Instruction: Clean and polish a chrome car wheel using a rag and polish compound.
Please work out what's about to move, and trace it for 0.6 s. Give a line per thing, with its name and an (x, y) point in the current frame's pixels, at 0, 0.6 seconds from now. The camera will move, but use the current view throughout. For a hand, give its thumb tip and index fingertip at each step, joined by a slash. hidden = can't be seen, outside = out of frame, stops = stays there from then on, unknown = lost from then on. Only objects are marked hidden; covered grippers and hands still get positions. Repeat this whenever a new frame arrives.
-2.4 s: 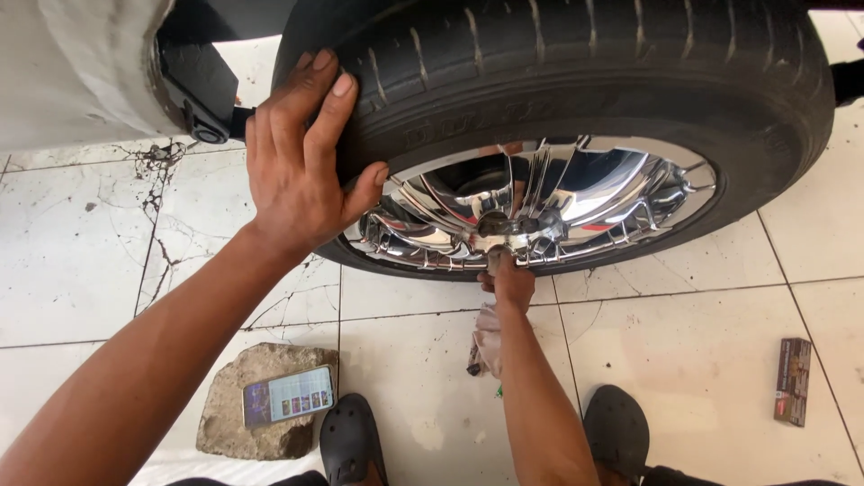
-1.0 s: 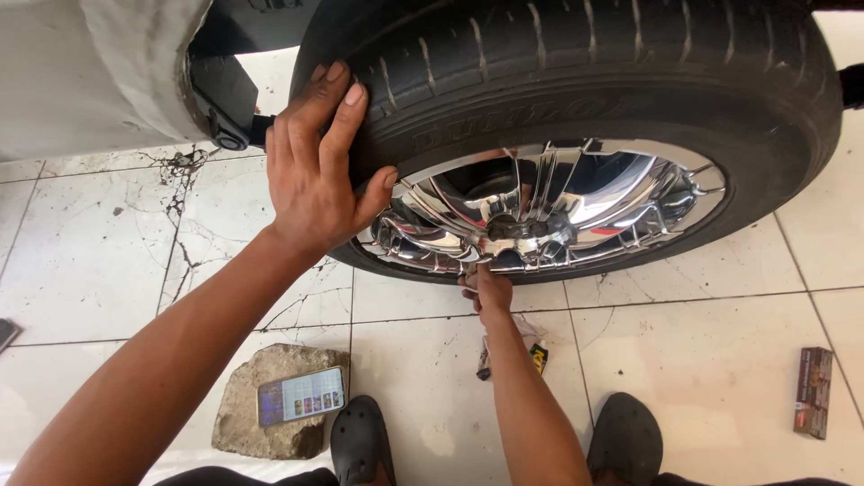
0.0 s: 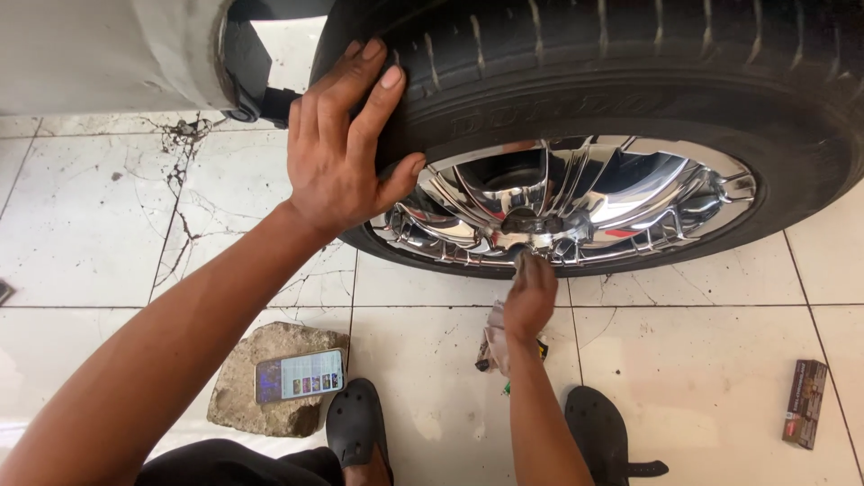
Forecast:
left hand: (418, 148)/(390, 71) (390, 160)/(372, 85)

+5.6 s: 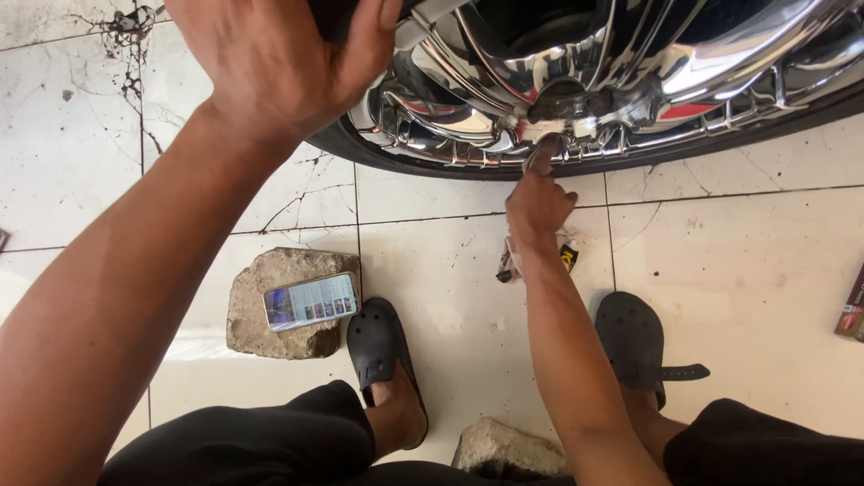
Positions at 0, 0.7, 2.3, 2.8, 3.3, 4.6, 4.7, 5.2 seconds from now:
small brownish-grey polishing rag: (543, 153) (545, 134) (548, 138) (547, 138) (549, 136) (546, 141) (546, 141) (499, 163)
right hand: (529, 185)/(558, 136) (553, 173)/(555, 153) (541, 145)/(549, 131) (540, 154)/(549, 138) (537, 161)/(547, 151) (534, 189)/(555, 130) (534, 192)/(551, 127) (497, 206)/(508, 142)

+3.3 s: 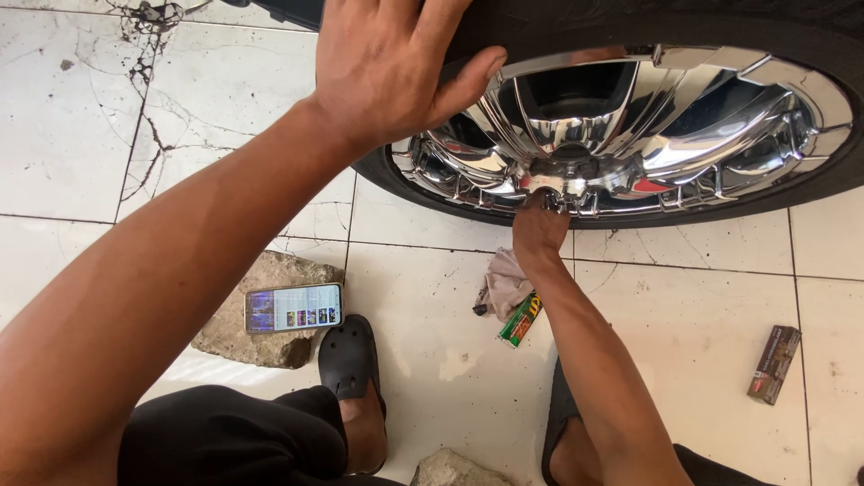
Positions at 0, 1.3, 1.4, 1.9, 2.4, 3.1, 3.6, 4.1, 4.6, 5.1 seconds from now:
small brownish-grey polishing rag: (541, 200) (542, 203) (541, 203) (499, 214) (485, 212) (537, 212) (527, 241) (518, 221) (536, 240) (527, 220)
right hand: (529, 218)/(537, 212) (526, 242)/(551, 195) (524, 244)/(548, 192) (490, 251)/(509, 198) (472, 248)/(499, 194) (542, 247)/(542, 203) (539, 242)/(541, 229) (528, 201)/(526, 212) (544, 229)/(538, 226) (536, 201)/(532, 218)

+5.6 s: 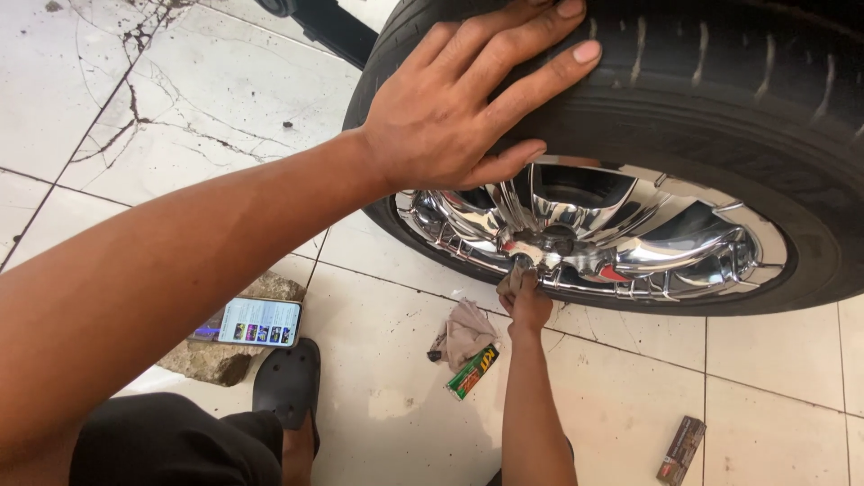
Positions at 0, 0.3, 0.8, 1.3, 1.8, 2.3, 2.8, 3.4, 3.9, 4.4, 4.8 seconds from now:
small brownish-grey polishing rag: (514, 279) (510, 284) (519, 291) (516, 287) (521, 301) (531, 301) (522, 295) (522, 293) stops
left hand: (509, 142)/(569, 59) (507, 144)/(568, 64) (506, 138)/(568, 60) (503, 141)/(566, 68) (515, 143)/(571, 57) (513, 145)/(572, 65) (518, 148)/(579, 67) stops
right hand: (528, 271)/(513, 279) (520, 273)/(517, 279) (530, 273)/(527, 279) (536, 266)/(524, 286) (529, 280)/(521, 286) (540, 290)/(536, 287) (544, 270)/(533, 286) stops

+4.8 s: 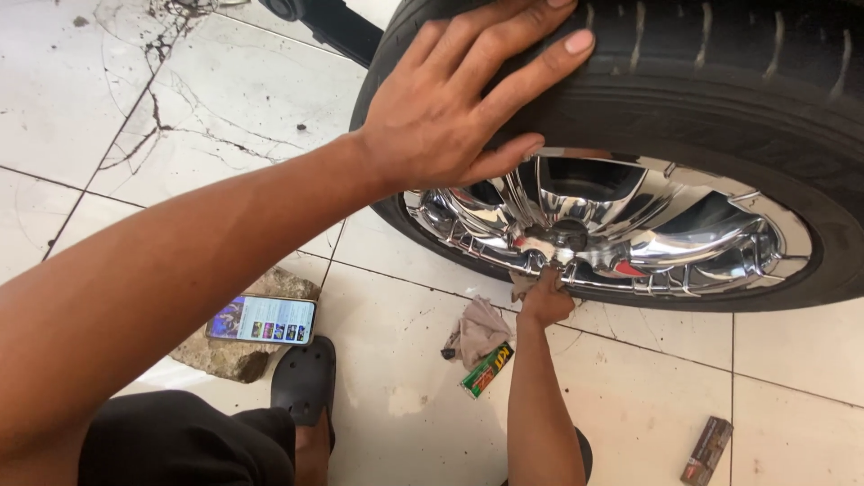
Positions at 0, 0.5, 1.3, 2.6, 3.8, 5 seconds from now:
small brownish-grey polishing rag: (529, 282) (516, 313) (552, 289) (577, 273) (561, 269) (565, 273)
left hand: (505, 140)/(561, 53) (499, 143)/(553, 61) (499, 142)/(554, 56) (520, 148)/(573, 62) (510, 138)/(561, 50) (526, 137)/(580, 52)
right hand: (551, 266)/(535, 284) (538, 297)/(526, 299) (542, 275)/(568, 292) (554, 277)/(584, 270) (546, 269)/(579, 266) (546, 275)/(578, 274)

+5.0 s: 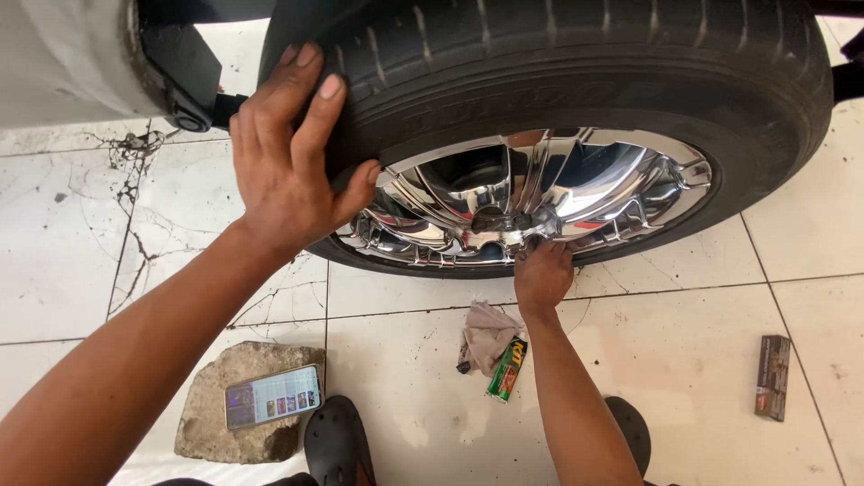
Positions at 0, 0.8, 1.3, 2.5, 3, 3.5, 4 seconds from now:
small brownish-grey polishing rag: (536, 244) (533, 247) (538, 295) (548, 257) (558, 274) (546, 265) (543, 253)
left hand: (368, 157)/(332, 85) (374, 156)/(333, 82) (360, 174)/(324, 98) (377, 160)/(344, 83) stops
right hand: (521, 253)/(548, 240) (522, 250)/(544, 247) (533, 287)/(548, 279) (533, 256)/(562, 249) (541, 273)/(558, 265) (550, 266)/(553, 255) (534, 259)/(549, 248)

